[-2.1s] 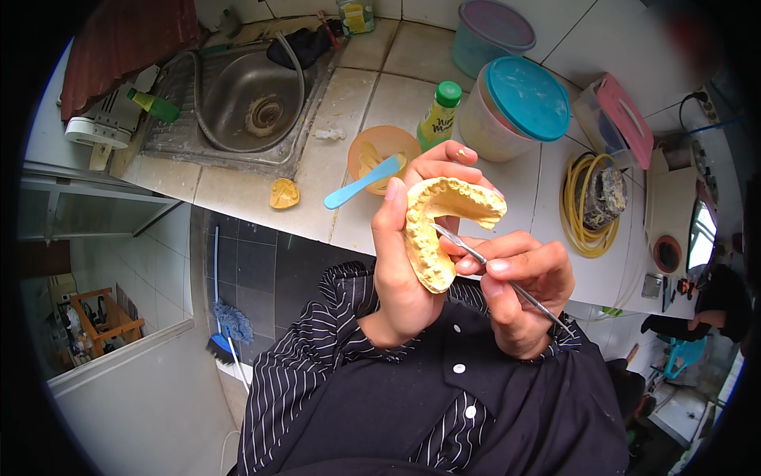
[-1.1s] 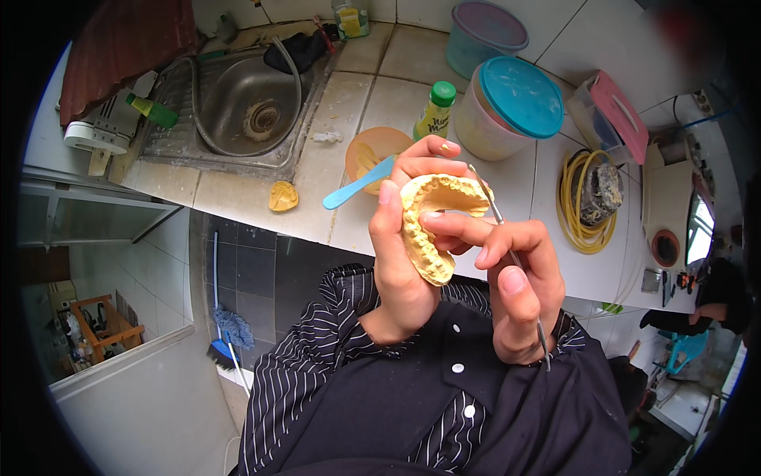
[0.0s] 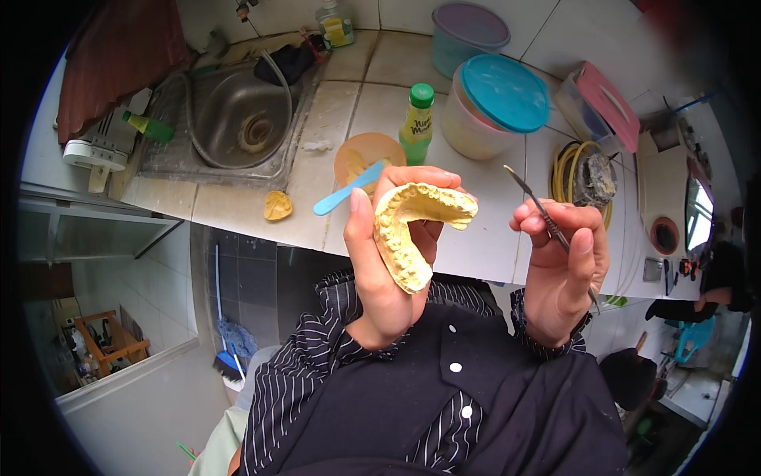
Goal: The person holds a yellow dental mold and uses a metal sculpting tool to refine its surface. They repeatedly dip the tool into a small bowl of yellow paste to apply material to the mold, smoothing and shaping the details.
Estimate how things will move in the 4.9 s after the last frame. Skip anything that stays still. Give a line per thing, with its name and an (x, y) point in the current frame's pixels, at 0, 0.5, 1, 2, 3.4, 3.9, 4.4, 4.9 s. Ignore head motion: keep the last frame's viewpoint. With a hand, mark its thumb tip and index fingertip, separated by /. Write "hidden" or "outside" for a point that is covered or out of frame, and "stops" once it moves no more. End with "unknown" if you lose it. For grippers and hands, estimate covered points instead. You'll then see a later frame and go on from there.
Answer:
yellow dental mold: (411, 224) (454, 256) (471, 261) (483, 273) (494, 319) (505, 324) (516, 337) (488, 357)
metal sculpting tool: (556, 234) (546, 272) (553, 277) (571, 296) (586, 291) (594, 293) (602, 302) (590, 315)
left hand: (349, 195)/(439, 179) (409, 219)/(482, 214) (424, 222)/(501, 218) (449, 255)/(505, 225) (466, 350)/(514, 259) (472, 357)/(523, 267) (491, 369)/(532, 275) (443, 392)/(517, 303)
right hand: (593, 250)/(550, 217) (546, 268)/(549, 257) (550, 269)/(555, 262) (568, 291)/(576, 282) (508, 295)/(559, 285) (519, 305)/(574, 286) (526, 315)/(583, 299) (510, 337)/(569, 321)

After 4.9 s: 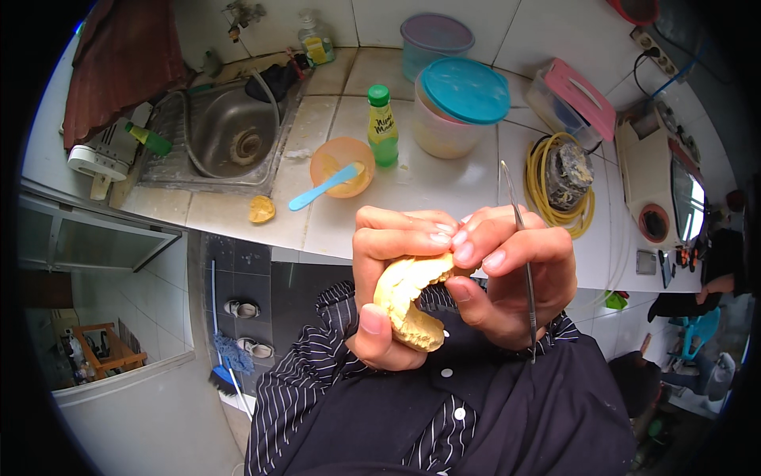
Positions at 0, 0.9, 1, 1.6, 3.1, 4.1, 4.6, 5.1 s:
yellow dental mold: (407, 295) (184, 224) (184, 223) (214, 200) (273, 192) (233, 219) (232, 220) (240, 217)
metal sculpting tool: (526, 257) (236, 205) (232, 206) (406, 178) (384, 177) (326, 252) (325, 248) (321, 216)
left hand: (360, 329)/(435, 243) (163, 236)/(214, 194) (162, 235)/(213, 194) (199, 188)/(229, 181) (247, 175)/(298, 176) (190, 212)/(270, 188) (192, 216)/(268, 186) (196, 192)/(279, 191)
right hand: (442, 288)/(494, 259) (213, 221)/(223, 194) (210, 219)/(221, 194) (386, 169)/(387, 169) (384, 169)/(376, 169) (303, 247)/(305, 228) (300, 244)/(307, 228) (295, 220)/(297, 189)

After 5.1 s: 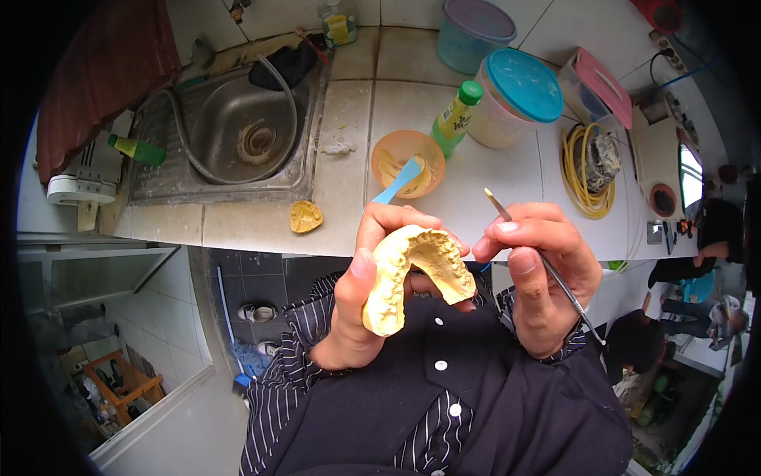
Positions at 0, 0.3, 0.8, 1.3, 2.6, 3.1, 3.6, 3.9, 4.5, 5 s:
yellow dental mold: (411, 269) (419, 278) (422, 278) (428, 279) (448, 277) (448, 268) (455, 270) (455, 269) (471, 287) (480, 303)
metal sculpting tool: (548, 264) (534, 255) (536, 249) (538, 247) (588, 249) (572, 296) (562, 290) (562, 291) (567, 282) (562, 288)
left hand: (344, 248)/(433, 221) (380, 281)/(430, 219) (383, 283)/(435, 219) (393, 285)/(441, 221) (351, 263)/(464, 222) (345, 232)/(460, 229) (384, 212)/(478, 245) (379, 213)/(477, 242) (447, 301)/(462, 223) (480, 378)/(447, 232)
right hand: (490, 263)/(507, 233) (470, 261)/(481, 233) (475, 261)/(482, 232) (477, 258)/(487, 229) (580, 238)/(578, 224) (534, 305)/(547, 288) (522, 301)/(538, 299) (520, 302)/(538, 304) (516, 294)/(527, 256) (509, 280)/(534, 239)

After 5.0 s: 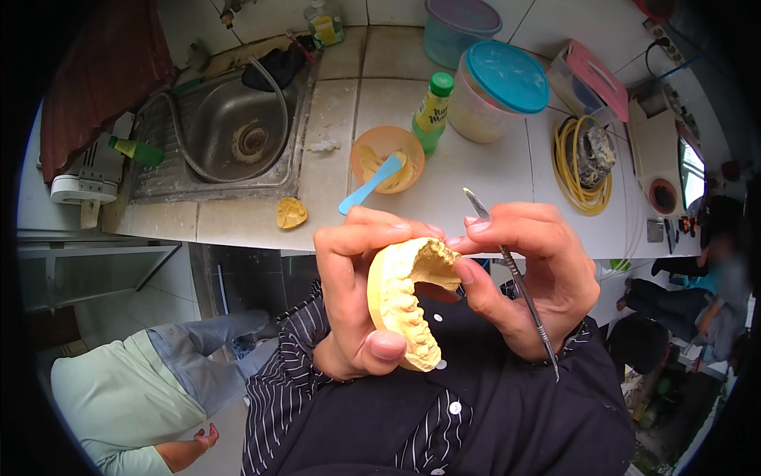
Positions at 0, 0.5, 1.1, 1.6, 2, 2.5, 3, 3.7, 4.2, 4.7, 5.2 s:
yellow dental mold: (408, 290) (393, 256) (391, 243) (399, 227) (394, 210) (394, 210) (414, 217) (424, 219) (412, 212) (314, 210) (293, 188)
metal sculpting tool: (518, 280) (517, 276) (550, 252) (541, 240) (546, 189) (556, 201) (564, 209) (570, 213) (553, 190) (461, 164) (431, 170)
left hand: (394, 368)/(386, 218) (329, 268)/(391, 199) (319, 248)/(391, 194) (344, 234)/(391, 177) (316, 202)/(394, 173) (317, 200)/(399, 171) (332, 205)/(431, 179) (353, 220)/(425, 174) (378, 213)/(400, 162) (301, 216)/(311, 184) (273, 191)/(291, 161)
right hand: (460, 270)/(480, 224) (486, 255)/(484, 232) (521, 262)/(512, 202) (519, 241)/(508, 188) (569, 190)/(510, 139) (555, 184)/(525, 151) (583, 194)/(518, 171) (595, 182)/(535, 173) (572, 171)/(535, 186) (451, 162)/(446, 163) (418, 169)/(424, 170)

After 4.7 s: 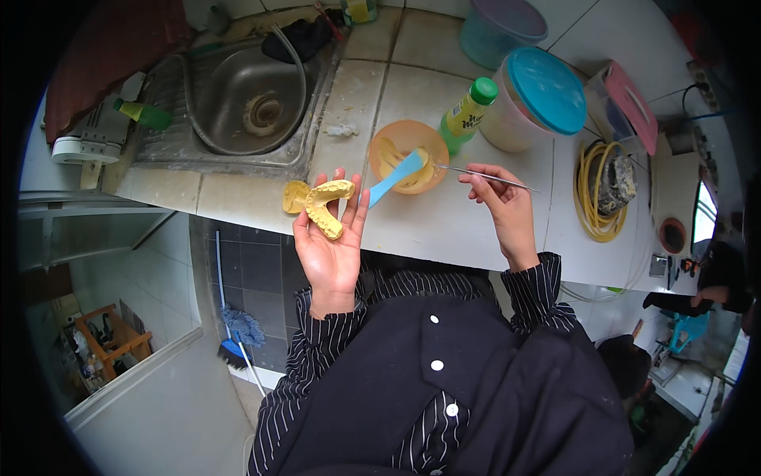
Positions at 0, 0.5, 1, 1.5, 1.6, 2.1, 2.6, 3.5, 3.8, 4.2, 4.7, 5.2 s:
yellow dental mold: (326, 205) (306, 178) (314, 162) (338, 162) (349, 163) (410, 179) (415, 178) (405, 184) (404, 183) (403, 183) (401, 182) (310, 157)
metal sculpting tool: (487, 177) (454, 176) (449, 183) (484, 183) (499, 201) (506, 252) (501, 251) (492, 273) (492, 276) (496, 276) (493, 272) (512, 194)
left hand: (311, 209)/(325, 175) (284, 179)/(307, 148) (293, 165)/(318, 133) (309, 164)/(337, 127) (312, 164)/(348, 123) (360, 176)/(406, 119) (368, 175)/(410, 118) (354, 186)/(400, 125) unknown
right hand: (478, 174)/(472, 172) (440, 173)/(447, 174) (436, 182)/(443, 187) (513, 178)/(497, 182) (532, 193)/(513, 194) (512, 266)/(507, 243) (499, 264)/(497, 244) (490, 286)/(483, 271) (491, 290)/(480, 273) (496, 293)/(480, 275) (490, 285)/(478, 270) (499, 196)/(496, 183)

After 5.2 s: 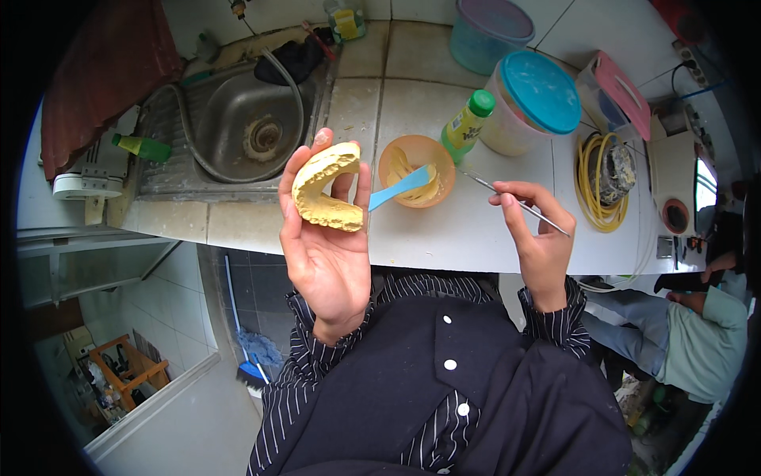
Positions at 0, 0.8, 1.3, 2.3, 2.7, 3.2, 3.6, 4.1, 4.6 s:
yellow dental mold: (323, 188) (301, 183) hidden hidden (311, 180) hidden hidden hidden (282, 198)
metal sculpting tool: (517, 202) (456, 198) (458, 200) (451, 201) (450, 203) (468, 200) (459, 194) (447, 201) (463, 195)
left hand: (290, 202)/(299, 143) (276, 192)/(285, 149) unknown
right hand: (506, 206)/(501, 193) (434, 198)/(435, 197) (463, 197)/(453, 198) (452, 202)/(457, 203) (458, 203)/(456, 206) (477, 198)/(474, 203) (458, 197)/(461, 200) (457, 198)/(455, 203) (487, 189)/(480, 194)

